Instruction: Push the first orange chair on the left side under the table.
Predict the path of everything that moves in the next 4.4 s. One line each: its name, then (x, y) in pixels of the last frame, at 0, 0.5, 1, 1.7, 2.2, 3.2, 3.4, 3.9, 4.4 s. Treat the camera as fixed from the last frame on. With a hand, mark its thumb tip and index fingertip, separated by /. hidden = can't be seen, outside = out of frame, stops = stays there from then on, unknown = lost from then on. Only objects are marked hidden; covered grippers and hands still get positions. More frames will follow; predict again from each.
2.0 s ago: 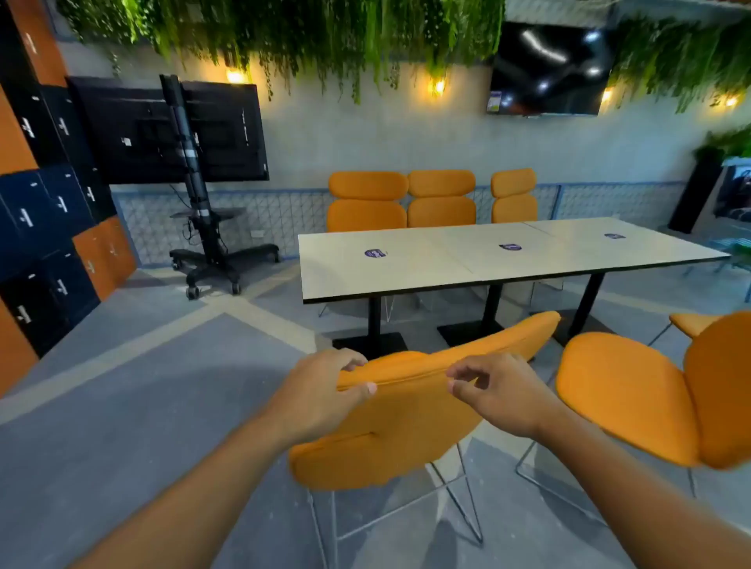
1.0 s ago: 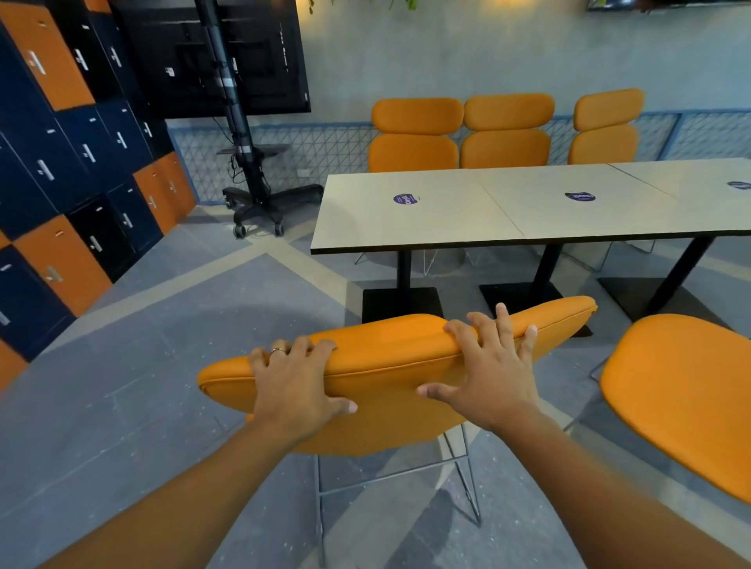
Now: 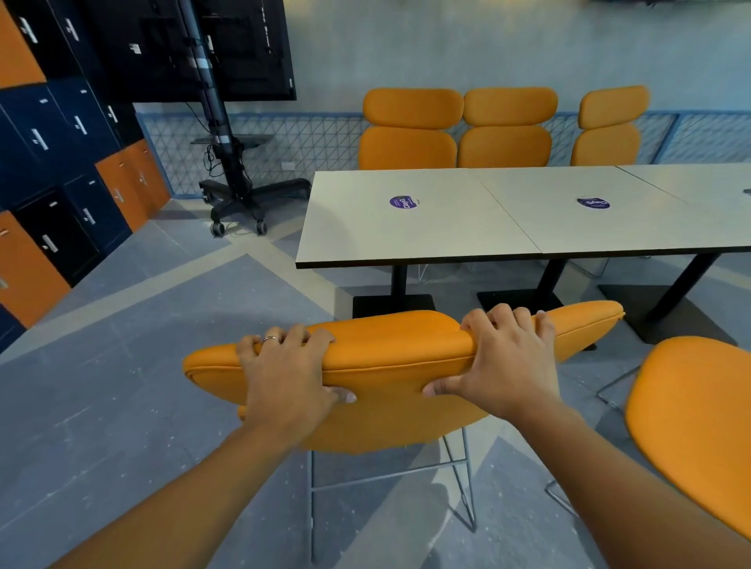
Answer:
orange padded chair: (393, 385) (380, 342) (371, 337) (366, 345) (365, 341) (398, 299) (409, 290) (417, 269) (410, 260)
left hand: (357, 393)/(327, 342) (332, 325)/(313, 286) (322, 320)/(306, 283) (304, 313)/(298, 284) (311, 305)/(305, 275) (366, 260)/(351, 239) (380, 250)/(363, 232) (395, 232)/(376, 221) (378, 226)/(371, 211)
right hand: (423, 385)/(465, 328) (382, 320)/(426, 286) (372, 314)/(415, 284) (362, 328)/(415, 314) (367, 317)/(418, 305) (411, 267)/(447, 261) (423, 256)/(455, 249) (435, 235)/(462, 231) (430, 223)/(446, 224)

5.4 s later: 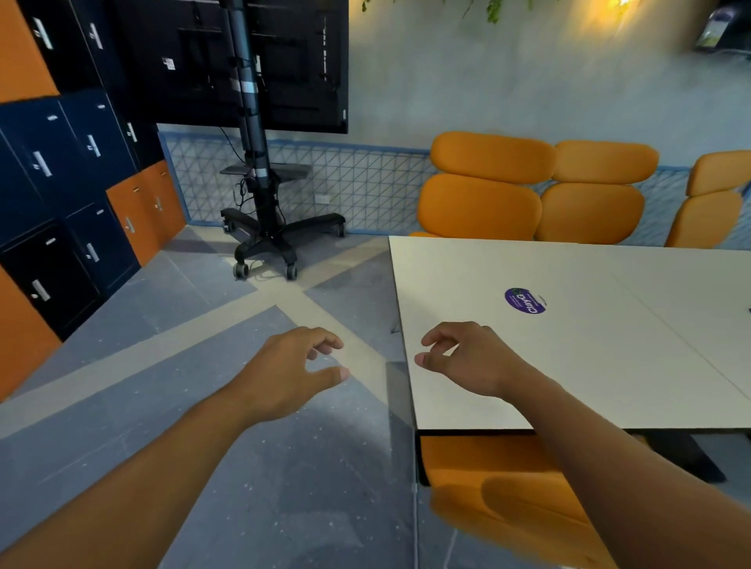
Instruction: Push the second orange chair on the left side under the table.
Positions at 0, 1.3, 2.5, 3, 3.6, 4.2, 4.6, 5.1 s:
orange padded chair: (483, 190) (483, 190) (483, 190) (483, 190) (483, 190) (483, 190) (465, 202) (461, 201)
left hand: (348, 369)/(343, 343) (306, 199)/(306, 196) (355, 149)/(358, 149) (372, 145)/(376, 145) (404, 146)/(409, 147) (434, 146)/(438, 149) (446, 145)/(451, 148) (476, 129)/(489, 127)
right hand: (416, 351)/(421, 340) (338, 210)/(343, 207) (375, 159)/(380, 160) (392, 155)/(398, 156) (428, 149)/(434, 152) (466, 128)/(473, 137) (466, 128)/(481, 142) (466, 129)/(479, 140)

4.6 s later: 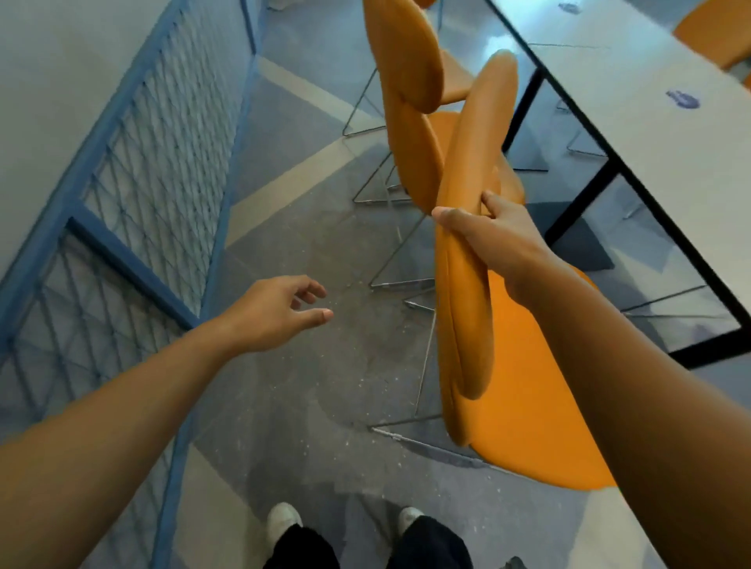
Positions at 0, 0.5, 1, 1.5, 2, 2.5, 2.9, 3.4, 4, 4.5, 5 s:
orange padded chair: (487, 311) (488, 321) (497, 293) (489, 304) (492, 299) (525, 328) (553, 338) (549, 329) (557, 328) (603, 348) (652, 356)
left hand: (333, 313)/(326, 295) (427, 169)/(430, 124) (485, 160)/(498, 161) (462, 157)/(491, 164) (434, 179)/(493, 171) (497, 235)/(538, 212) (572, 294)/(596, 253) (537, 242)/(587, 206) (531, 219)/(585, 171) (615, 258)/(660, 208) (685, 267)/(733, 219)
right hand: (437, 203)/(480, 189) (436, 204)/(484, 189) (438, 204)/(483, 187) (443, 195)/(482, 215) (429, 207)/(479, 259) (513, 265)/(556, 328) (601, 334)/(653, 382) (587, 279)/(641, 334) (569, 273)/(651, 293) (676, 321)/outside outside

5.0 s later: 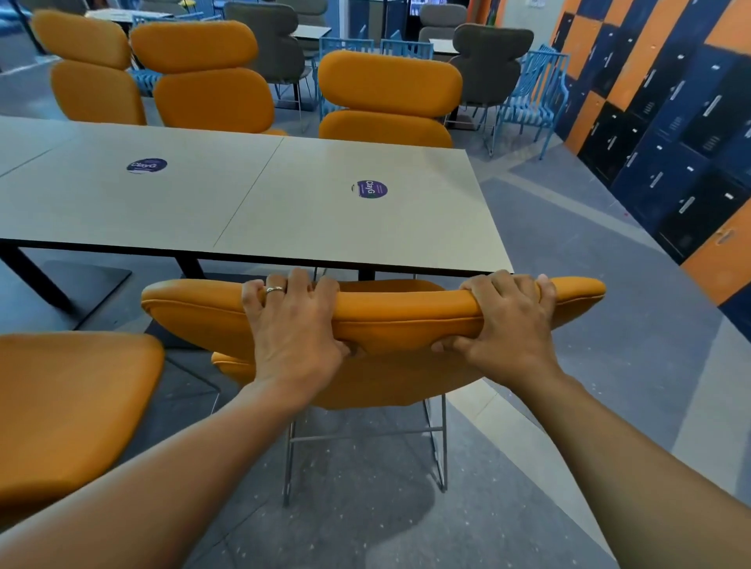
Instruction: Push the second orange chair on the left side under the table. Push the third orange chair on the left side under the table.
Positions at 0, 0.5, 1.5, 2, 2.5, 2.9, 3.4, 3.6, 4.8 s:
orange padded chair: (381, 343) (381, 321) (377, 315) (380, 313) (374, 306) stops
orange padded chair: (59, 417) (59, 417) (59, 417) (59, 417) (59, 417) (59, 417) (59, 417) (59, 417) outside
left hand: (356, 347)/(329, 291) (366, 305)/(340, 254) (365, 291)/(337, 243) (370, 293)/(340, 236) (282, 381)/(252, 328) (75, 557)/(65, 485) outside outside outside
right hand: (435, 337)/(463, 289) (432, 298)/(457, 257) (427, 287)/(451, 250) (427, 292)/(450, 248) (379, 328)/(394, 287) (214, 497)/(241, 441) outside outside outside

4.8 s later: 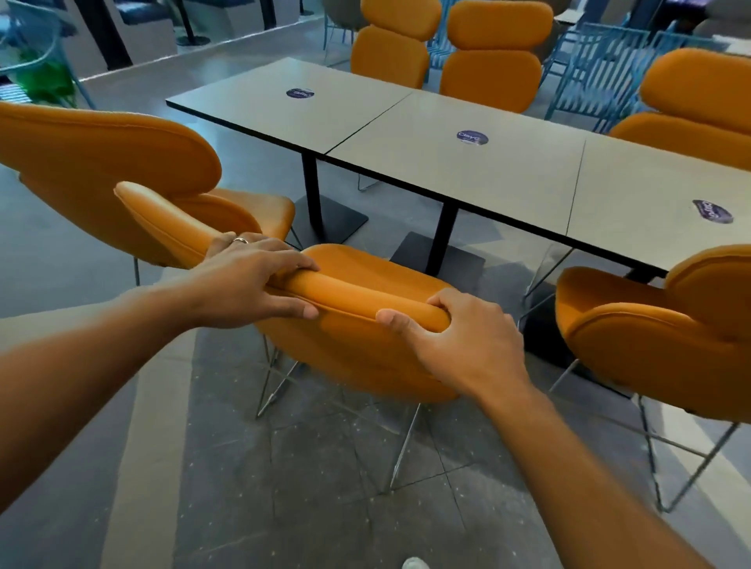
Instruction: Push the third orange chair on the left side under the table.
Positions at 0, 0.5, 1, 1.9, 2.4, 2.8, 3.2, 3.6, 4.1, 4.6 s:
orange padded chair: (340, 317) (347, 318) (388, 307) (391, 298) (391, 305) (394, 318) (396, 322) (417, 312) (426, 286) (449, 264)
left hand: (317, 305)/(321, 263) (304, 314)/(301, 269) (409, 298)/(377, 263) (385, 289)/(367, 223) (376, 286)/(362, 232) (356, 308)/(350, 252) (356, 311)/(350, 253) (388, 290)/(381, 239) (410, 246)/(403, 203) (457, 224)/(446, 187)
right hand: (386, 308)/(418, 308) (395, 278)/(434, 315) (503, 243)/(520, 276) (482, 248)/(493, 250) (460, 282)/(489, 261) (444, 316)/(488, 305) (445, 320)/(494, 310) (476, 290)/(513, 283) (486, 245)/(520, 239) (528, 214)/(554, 209)

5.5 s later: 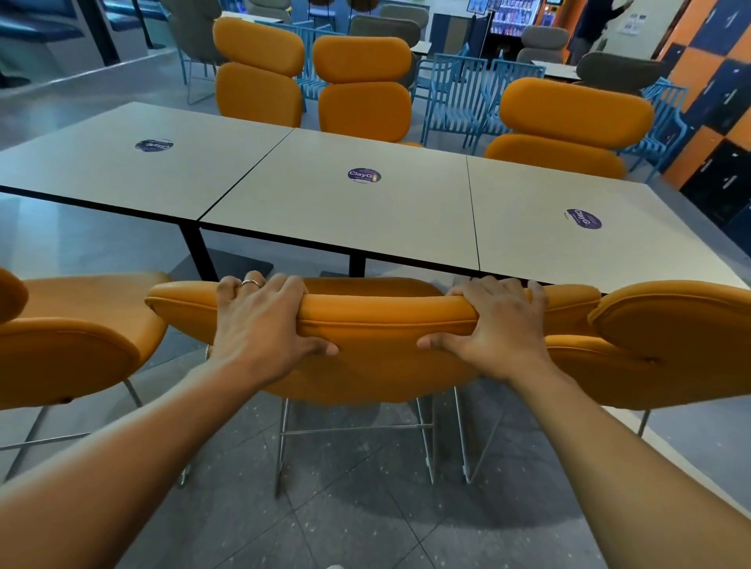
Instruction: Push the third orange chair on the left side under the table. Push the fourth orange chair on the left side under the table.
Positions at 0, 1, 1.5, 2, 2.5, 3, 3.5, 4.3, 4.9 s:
orange padded chair: (375, 340) (372, 315) (370, 306) (362, 307) (375, 297) stops
orange padded chair: (65, 340) (65, 340) (65, 340) (65, 340) (65, 340) (65, 340) (65, 340) outside outside
left hand: (345, 341)/(307, 298) (330, 277)/(302, 241) (335, 250)/(310, 220) (332, 255)/(312, 212) (291, 259)/(280, 240) (98, 351)/(93, 328) outside outside outside
right hand: (422, 332)/(448, 294) (396, 268)/(425, 247) (394, 245)/(422, 227) (398, 248)/(421, 228) (343, 263)/(342, 248) (213, 363)/(221, 334) (4, 388)/(28, 354) outside outside

